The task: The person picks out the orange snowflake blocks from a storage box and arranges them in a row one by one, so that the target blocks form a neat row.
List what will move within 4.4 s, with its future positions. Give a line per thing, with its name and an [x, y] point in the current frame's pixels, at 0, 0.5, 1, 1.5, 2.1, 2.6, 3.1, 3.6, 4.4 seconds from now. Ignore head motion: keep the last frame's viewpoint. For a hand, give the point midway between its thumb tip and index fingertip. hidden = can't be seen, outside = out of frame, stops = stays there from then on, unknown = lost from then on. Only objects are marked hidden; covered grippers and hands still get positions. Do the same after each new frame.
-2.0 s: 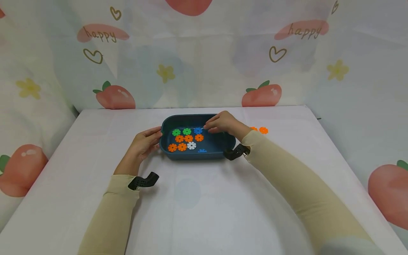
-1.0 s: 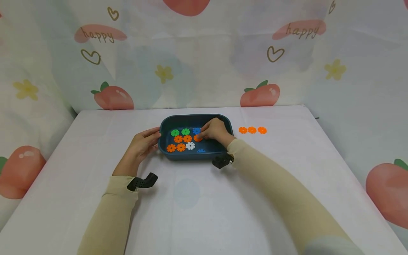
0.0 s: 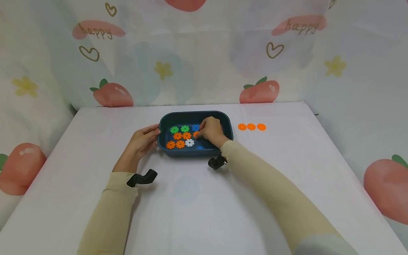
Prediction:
orange snowflake block: [197, 135] [197, 134] [199, 134] [204, 135] [207, 130] [213, 130] [222, 122] [233, 119] [253, 118]
right hand: [205, 134] [205, 133] [207, 132] [212, 133] [216, 128] [221, 127] [231, 120] [242, 117] [262, 116]

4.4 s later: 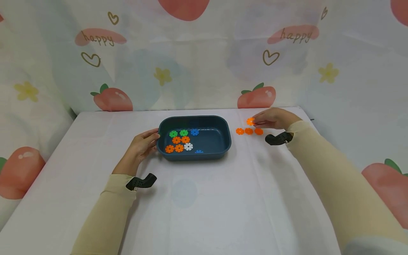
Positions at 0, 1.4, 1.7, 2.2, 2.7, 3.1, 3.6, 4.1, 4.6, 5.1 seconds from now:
orange snowflake block: [251, 122] [269, 130] stops
right hand: [259, 120] [277, 129] [276, 130] [277, 129] [252, 116] [229, 117] [204, 125] [195, 132] [195, 134] [193, 137]

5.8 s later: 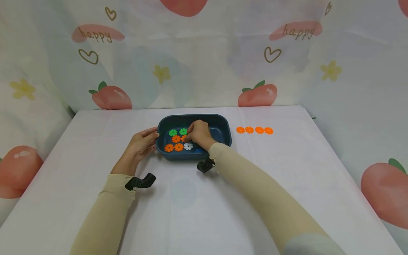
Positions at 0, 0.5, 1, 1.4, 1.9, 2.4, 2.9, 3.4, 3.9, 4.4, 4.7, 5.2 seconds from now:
orange snowflake block: [185, 139] [186, 139] [196, 136] [201, 135] [203, 135] [206, 131] [212, 127] [217, 128] [225, 128] [234, 128] [237, 130] [241, 134]
right hand: [193, 137] [194, 137] [203, 135] [208, 134] [211, 134] [213, 130] [219, 125] [224, 126] [233, 126] [241, 126] [245, 128] [250, 132]

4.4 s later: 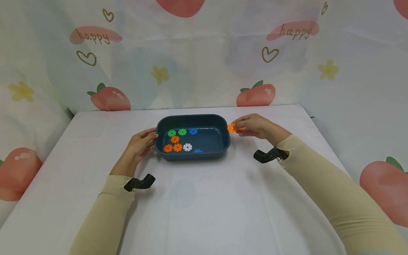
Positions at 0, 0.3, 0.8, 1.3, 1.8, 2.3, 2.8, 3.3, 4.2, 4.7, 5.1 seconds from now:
orange snowflake block: [232, 128] [235, 130] [240, 134] [241, 138] stops
right hand: [240, 126] [244, 128] [249, 132] [249, 135] [250, 136] [247, 131] [230, 130] [211, 135] [189, 142] [185, 142] [183, 143]

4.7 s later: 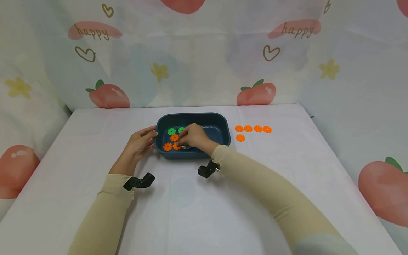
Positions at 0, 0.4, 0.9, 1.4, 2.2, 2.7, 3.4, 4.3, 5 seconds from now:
orange snowflake block: [177, 147] [177, 147] [177, 146] [177, 145] [179, 144] [180, 141] [186, 137] [197, 136] [208, 134]
right hand: [185, 141] [183, 142] [183, 144] [184, 143] [185, 141] [188, 138] [194, 134] [206, 133] [216, 132]

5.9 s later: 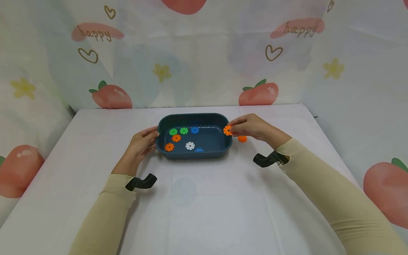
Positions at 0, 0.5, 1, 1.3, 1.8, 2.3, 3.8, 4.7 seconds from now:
orange snowflake block: [228, 130] [238, 130] [246, 131] [250, 133] [253, 137] [252, 139] hidden [251, 139]
right hand: [236, 128] [246, 127] [254, 128] [258, 130] [261, 133] [260, 135] [213, 125] [188, 134]

